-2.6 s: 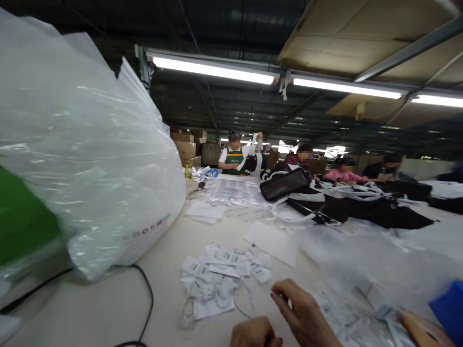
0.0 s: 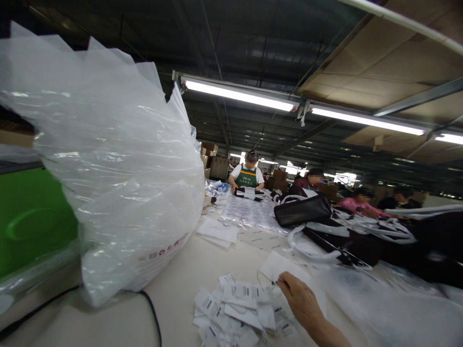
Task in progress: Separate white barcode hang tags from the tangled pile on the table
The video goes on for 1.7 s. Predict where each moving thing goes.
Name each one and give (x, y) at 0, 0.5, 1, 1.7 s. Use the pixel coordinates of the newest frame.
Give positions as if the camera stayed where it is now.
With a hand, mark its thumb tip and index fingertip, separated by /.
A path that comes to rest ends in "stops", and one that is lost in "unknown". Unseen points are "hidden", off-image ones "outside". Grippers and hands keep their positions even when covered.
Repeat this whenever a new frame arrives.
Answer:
white barcode hang tag with string: (260, 294) (274, 282) (284, 329) outside
right hand: (280, 279)/(279, 289) (288, 252)/(286, 259) (304, 274)/(303, 286) outside

